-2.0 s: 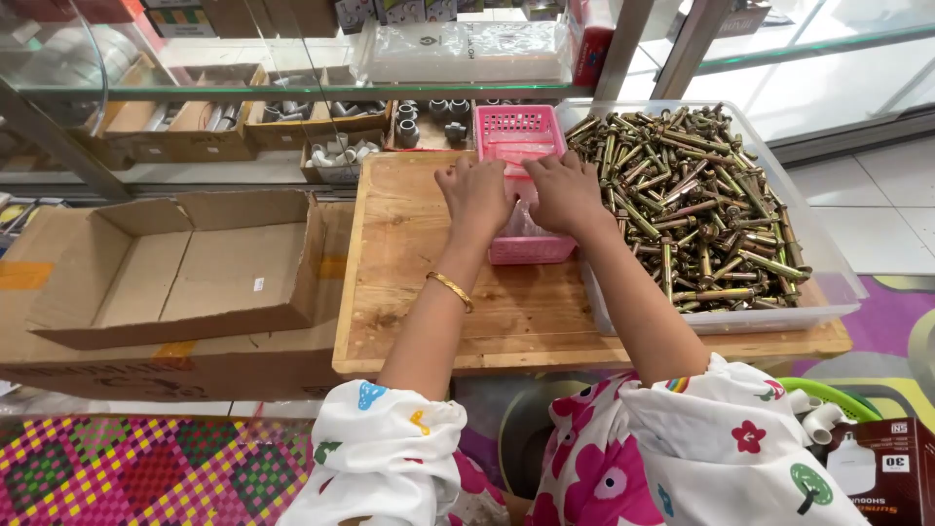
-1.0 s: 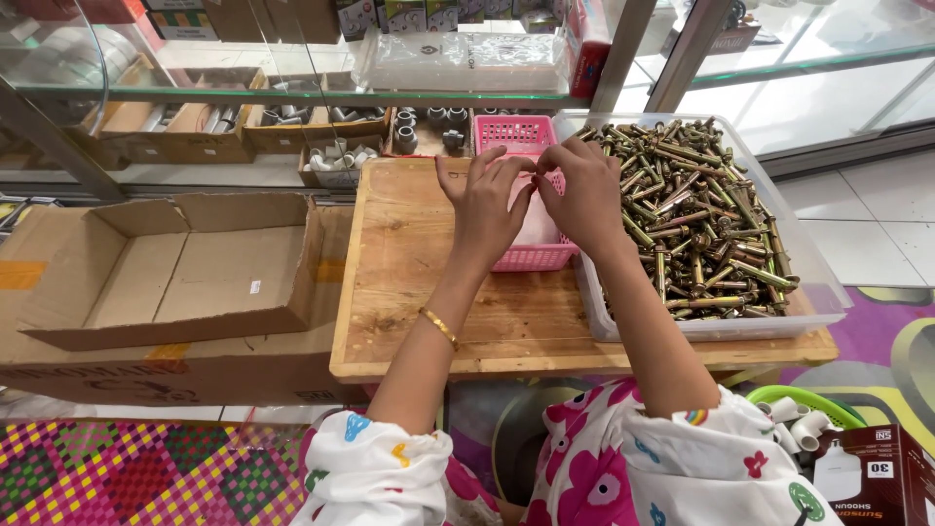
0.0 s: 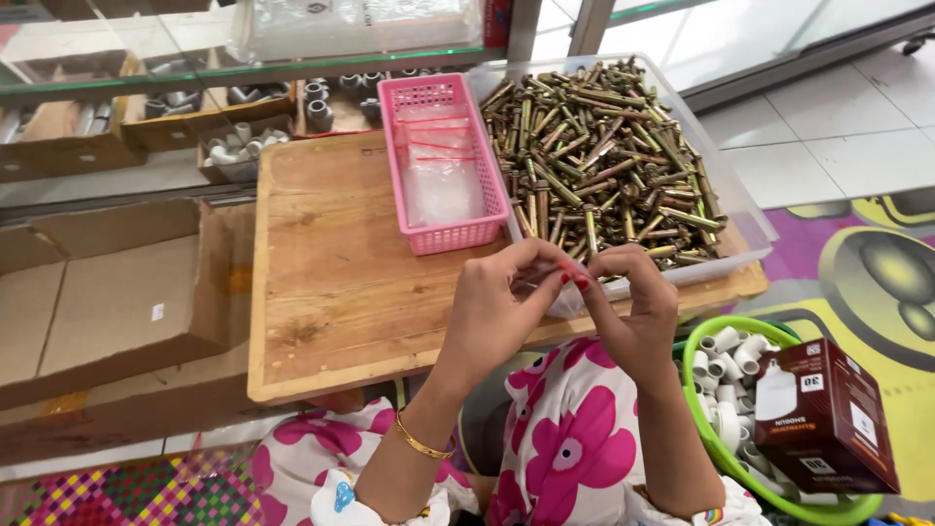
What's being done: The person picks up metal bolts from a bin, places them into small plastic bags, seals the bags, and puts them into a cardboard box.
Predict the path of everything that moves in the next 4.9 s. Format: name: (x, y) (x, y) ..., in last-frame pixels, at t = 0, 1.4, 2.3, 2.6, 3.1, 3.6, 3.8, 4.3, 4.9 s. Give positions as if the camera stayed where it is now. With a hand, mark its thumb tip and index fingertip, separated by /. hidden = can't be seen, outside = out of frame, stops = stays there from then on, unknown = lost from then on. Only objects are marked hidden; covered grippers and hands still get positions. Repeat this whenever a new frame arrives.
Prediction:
small clear zip bag: (561, 288) (580, 257) (564, 267) (577, 246) (589, 181) (583, 189) (586, 172) (569, 230) (577, 209)
left hand: (569, 280)/(576, 270) (600, 255)/(603, 221) (599, 255)/(594, 234) (599, 202)/(615, 201) (533, 143)/(575, 136) (538, 185)/(545, 182) (535, 171)/(546, 165) (601, 256)/(598, 176) (609, 230)/(615, 179)
right hand: (574, 272)/(586, 276) (619, 238)/(612, 246) (614, 228)/(607, 229) (628, 215)/(621, 216) (655, 190)/(651, 192) (649, 194)/(633, 204) (653, 197)/(631, 160) (606, 263)/(587, 264) (646, 215)/(617, 205)

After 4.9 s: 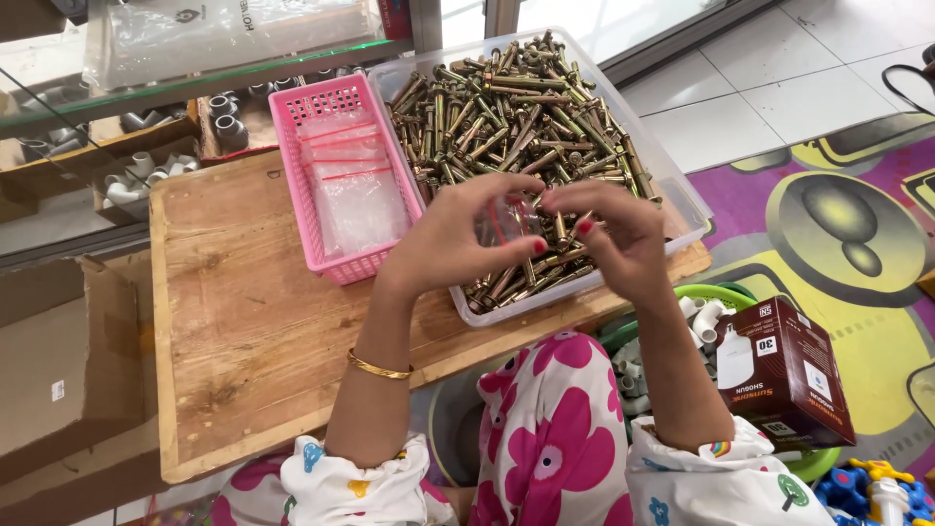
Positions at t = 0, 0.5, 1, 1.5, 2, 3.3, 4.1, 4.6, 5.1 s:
small clear zip bag: (504, 222) (490, 219) (483, 229) (476, 218) (487, 231) (510, 243) (507, 239) (500, 237) (497, 249)
brass-colored metal bolt: hidden hidden hidden hidden (572, 208) (559, 222) (533, 210) (533, 225) (524, 239)
left hand: (537, 249)/(540, 183) (526, 255)/(512, 159) (514, 265)/(515, 203) (506, 251)/(493, 192) (507, 267)/(506, 210) (531, 276)/(532, 228) (523, 271)/(526, 206) (523, 260)/(526, 183) (528, 279)/(535, 176)
right hand: (579, 223)/(548, 211) (571, 171)/(547, 142) (563, 170)/(550, 155) (571, 177)/(581, 181) (568, 221)/(587, 228) (559, 230)/(556, 210) (541, 210)/(543, 186) (539, 228)/(560, 212) (514, 251)/(534, 237)

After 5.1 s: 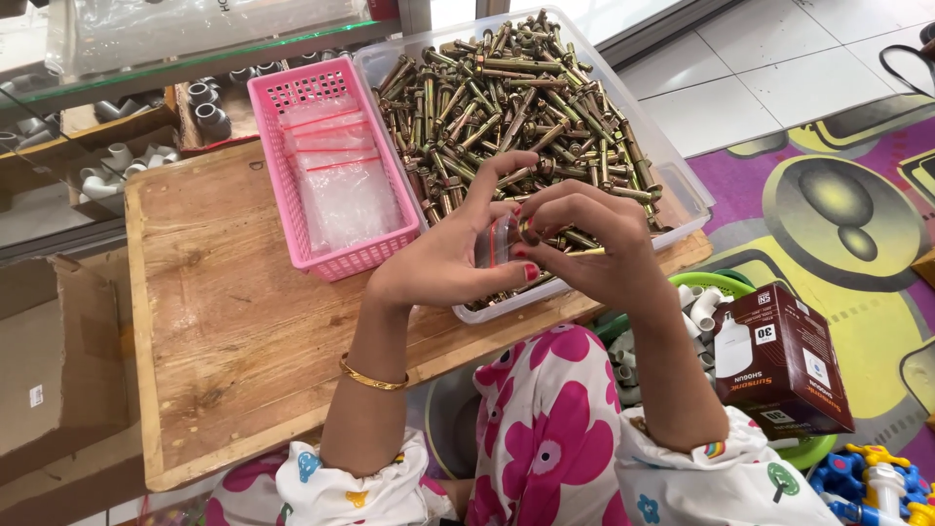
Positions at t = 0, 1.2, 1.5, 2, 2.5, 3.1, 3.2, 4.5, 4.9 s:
small clear zip bag: (495, 241) (506, 163) (488, 162) (479, 163) (487, 175) (488, 176) (493, 176) (482, 149) (483, 155)
brass-colored metal bolt: (523, 231) (533, 182) (510, 187) (499, 193) (498, 200) (497, 200) (500, 202) (486, 184) (489, 190)
left hand: (528, 272)/(534, 165) (489, 194)/(506, 154) (482, 180)/(495, 145) (460, 159)/(486, 141) (461, 161)/(487, 148) (461, 154)/(493, 141) (459, 151)/(499, 141) (415, 129)/(474, 121) (424, 135)/(480, 126)
right hand: (513, 244)/(533, 229) (581, 153)/(608, 161) (567, 179)/(560, 170) (555, 193)/(562, 172) (540, 198)/(571, 179) (534, 219)/(573, 195) (543, 208)/(577, 190) (562, 182)/(563, 167) (577, 141)/(589, 127)

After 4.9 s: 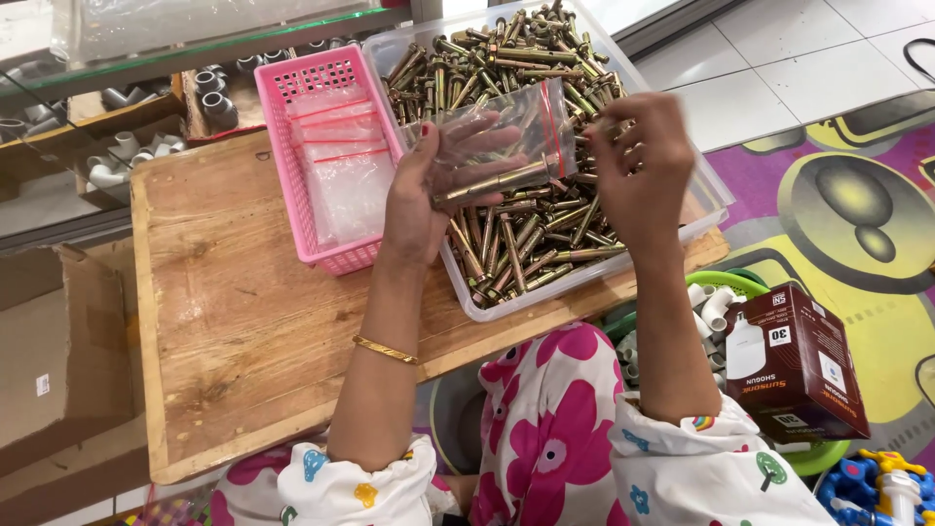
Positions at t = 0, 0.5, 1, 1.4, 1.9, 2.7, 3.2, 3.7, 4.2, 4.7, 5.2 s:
small clear zip bag: (492, 145) (500, 156) (501, 158) (501, 162) (485, 152) (491, 153) (482, 144) (485, 143) (489, 149) (487, 150) (475, 157)
brass-colored metal bolt: (611, 131) (635, 137) (539, 160) (508, 176) (477, 165) (481, 171) (474, 164) (476, 163) (482, 168) stops
brass-colored metal bolt: hidden hidden hidden hidden hidden hidden (601, 147) (633, 108) (596, 109) (511, 130) (475, 157)
left hand: (431, 123)/(490, 114) (450, 127)/(510, 126) (450, 130)/(510, 127) (451, 128)/(515, 125) (424, 123)/(489, 112) (426, 125)/(491, 113) (414, 121)/(478, 106) (425, 117)/(481, 103) (431, 121)/(492, 108) (427, 123)/(483, 102) (420, 121)/(473, 96)
right hand: (590, 130)/(603, 116) (707, 114)/(713, 117) (607, 140)/(607, 131) (580, 149)/(583, 152) (548, 180)/(540, 135) (590, 176)/(589, 159) (574, 193)/(584, 172) (672, 94)/(670, 86) (636, 104)/(667, 84) (558, 140)/(570, 89) (551, 147)/(541, 124)

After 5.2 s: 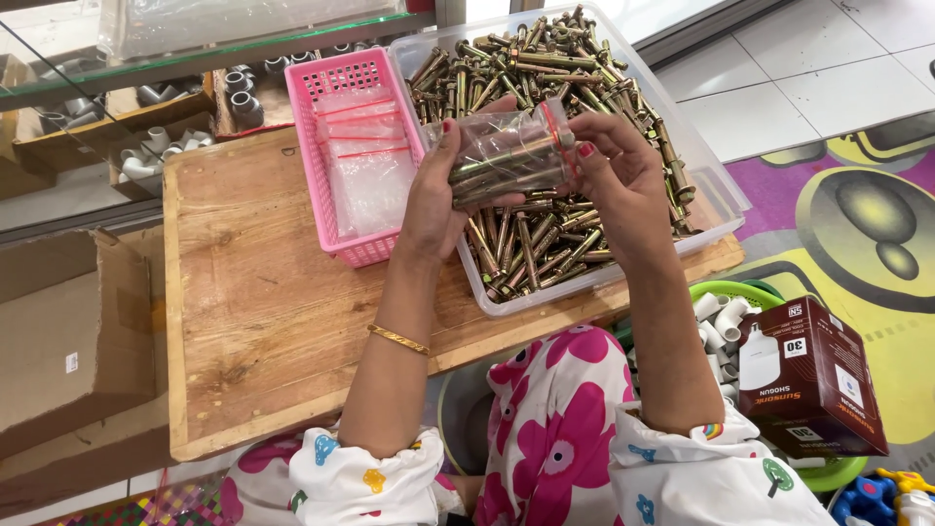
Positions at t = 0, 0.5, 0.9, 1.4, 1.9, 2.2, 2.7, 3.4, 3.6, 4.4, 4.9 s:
small clear zip bag: (504, 155) (517, 163) (529, 160) (538, 187) (476, 205) (363, 260) (338, 323) (360, 330) stops
brass-colored metal bolt: (510, 184) (523, 195) (536, 185) hidden hidden hidden hidden hidden (372, 333) stops
brass-colored metal bolt: (505, 171) (520, 180) (531, 173) hidden hidden hidden hidden hidden (357, 338) stops
brass-colored metal bolt: (504, 155) (511, 158) (539, 150) (531, 179) (466, 193) (343, 254) (323, 314) (346, 335) (343, 339) stops
left hand: (454, 118)/(505, 96) (522, 159)/(520, 107) (533, 169)/(536, 128) (544, 179)/(545, 138) (479, 202)/(466, 150) (357, 259)/(340, 213) (329, 301)/(282, 243) (334, 315)/(352, 299) (318, 316)/(341, 304) (315, 312)/(315, 309) (312, 312)/(315, 309)
right hand: (580, 148)/(571, 125) (593, 132)/(567, 136) (574, 145)/(579, 119) (547, 165)/(553, 140) (477, 190)/(477, 155) (360, 252)/(350, 219) (331, 295)/(328, 275) (383, 298)/(379, 243) (395, 289)/(385, 275) (391, 282)/(392, 288) (389, 288)/(391, 294)

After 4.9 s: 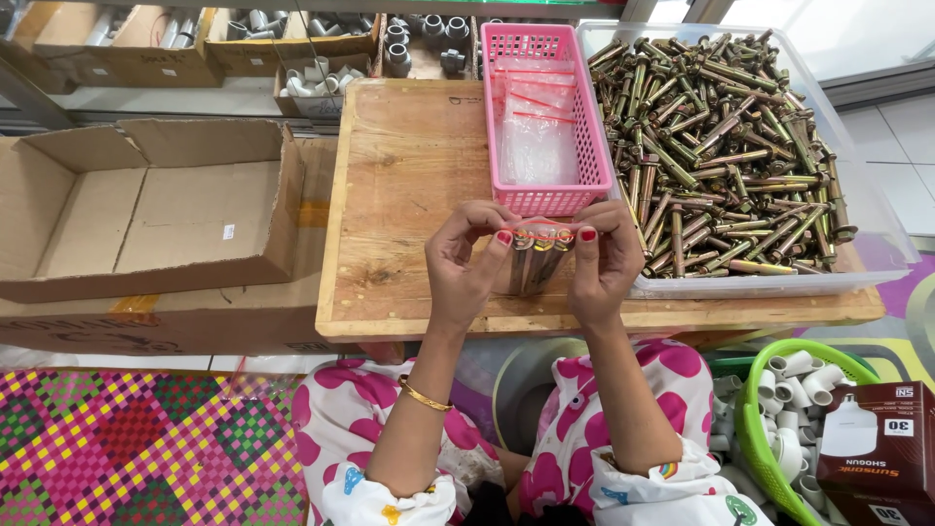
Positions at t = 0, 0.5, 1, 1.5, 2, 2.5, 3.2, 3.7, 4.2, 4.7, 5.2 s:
left hand: (515, 229)/(509, 231) (504, 229)/(503, 238) (518, 234)/(509, 235) (519, 226)/(518, 233) (522, 234)/(515, 236) (516, 235)/(510, 240) (556, 251)/(545, 237) (548, 249)/(541, 247) stops
right hand: (586, 227)/(571, 237) (580, 232)/(567, 239) (585, 230)/(570, 237) (584, 231)/(571, 235) (585, 232)/(580, 238) (582, 233)/(577, 239) (555, 249)/(561, 239) stops

